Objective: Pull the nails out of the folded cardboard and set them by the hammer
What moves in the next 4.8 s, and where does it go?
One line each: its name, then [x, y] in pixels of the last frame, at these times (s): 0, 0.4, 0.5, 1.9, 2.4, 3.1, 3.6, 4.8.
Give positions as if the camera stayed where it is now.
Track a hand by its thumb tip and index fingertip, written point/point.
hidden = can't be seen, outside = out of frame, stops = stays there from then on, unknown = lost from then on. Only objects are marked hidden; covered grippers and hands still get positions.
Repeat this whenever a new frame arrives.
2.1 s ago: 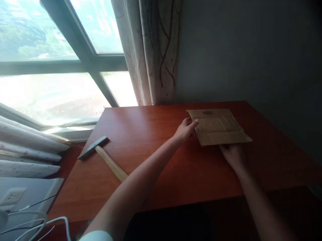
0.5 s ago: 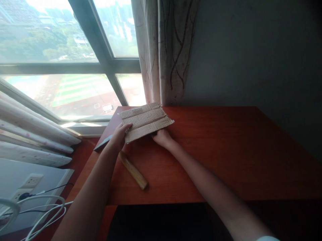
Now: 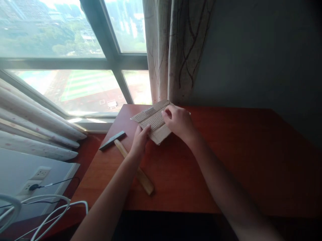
metal nail: hidden hidden hidden [138, 136] [141, 142] [139, 144] stops
left hand: [152, 125]/[150, 120] [131, 121]/[123, 113] [138, 117]/[137, 111] [141, 136]/[140, 137] [142, 141]/[141, 142] [140, 110]/[140, 110] [145, 115]/[145, 117] [149, 112]/[149, 112]
right hand: [164, 112]/[165, 115] [150, 117]/[157, 109] stops

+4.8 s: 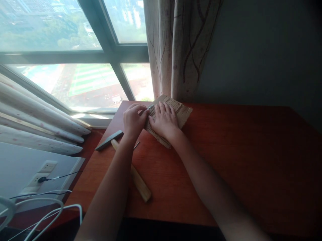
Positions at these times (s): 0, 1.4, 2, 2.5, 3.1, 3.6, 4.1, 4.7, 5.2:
metal nail: [147, 110] [136, 143] [135, 145] stops
metal nail: hidden hidden hidden [151, 108] [151, 106] [136, 112] [136, 141] [135, 144] [135, 144]
left hand: [147, 111]/[148, 111] [138, 141]/[135, 142] [142, 116]/[141, 113] [148, 109]/[149, 109] [148, 105]/[147, 106] [134, 112]/[133, 113] [137, 140]/[135, 140] [127, 132]/[125, 132] [146, 113]/[146, 110]

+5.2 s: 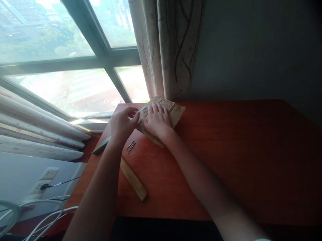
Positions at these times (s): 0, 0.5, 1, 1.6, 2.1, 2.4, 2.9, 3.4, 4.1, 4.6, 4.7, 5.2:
metal nail: hidden [143, 110] [143, 106] [143, 109] [132, 99] [127, 130] [132, 142] [132, 142] [130, 145] stops
metal nail: hidden hidden hidden hidden hidden hidden hidden hidden hidden [145, 110] [145, 110] [130, 97]
left hand: [138, 114]/[139, 112] [141, 109]/[142, 109] [141, 106]/[141, 107] [142, 108]/[141, 108] [130, 101]/[130, 101] [126, 131]/[125, 130] [132, 141]/[130, 142] [132, 141]/[130, 143] [127, 122]/[127, 121] [143, 110]/[145, 112] [143, 111]/[144, 112] [125, 92]/[124, 91]
right hand: [142, 117]/[150, 106] [142, 117]/[150, 106] [142, 117]/[148, 108] [143, 117]/[146, 111] stops

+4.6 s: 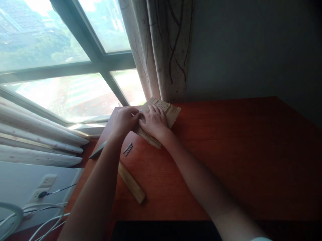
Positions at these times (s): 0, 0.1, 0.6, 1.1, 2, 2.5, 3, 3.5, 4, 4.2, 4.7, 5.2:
metal nail: [141, 113] [141, 113] [123, 101] [124, 147] [125, 149] [125, 149] [125, 149] hidden hidden hidden hidden hidden
metal nail: hidden hidden hidden hidden [140, 114] [131, 100] [118, 138] [128, 146] stops
metal nail: hidden hidden hidden hidden hidden hidden hidden hidden hidden hidden [141, 111] [123, 102]
left hand: [139, 113]/[141, 115] [139, 113]/[140, 115] [119, 96]/[118, 95] [124, 146]/[124, 145] [139, 115]/[141, 115] [126, 99]/[128, 99] [115, 136]/[114, 136] [123, 140]/[123, 139] [122, 122]/[122, 119] [135, 117]/[136, 115] [138, 112]/[141, 113] [118, 97]/[119, 99]

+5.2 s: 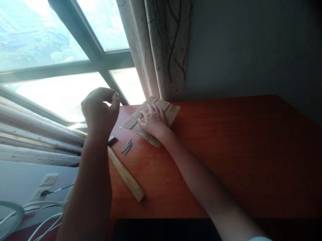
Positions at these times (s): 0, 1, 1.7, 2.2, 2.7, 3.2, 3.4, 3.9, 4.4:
metal nail: [120, 100] [124, 143] [115, 145] [115, 145] [115, 145] [118, 143] [119, 142] [122, 144] [124, 145]
metal nail: hidden hidden hidden [141, 110] [112, 122] [125, 144] stops
left hand: [115, 96]/[116, 98] [127, 140]/[125, 145] [128, 115]/[131, 112] [141, 107]/[143, 108] [111, 121]/[110, 119] [125, 142]/[125, 140] [120, 140]/[120, 140] [122, 144]/[121, 142] [121, 144]/[120, 142]

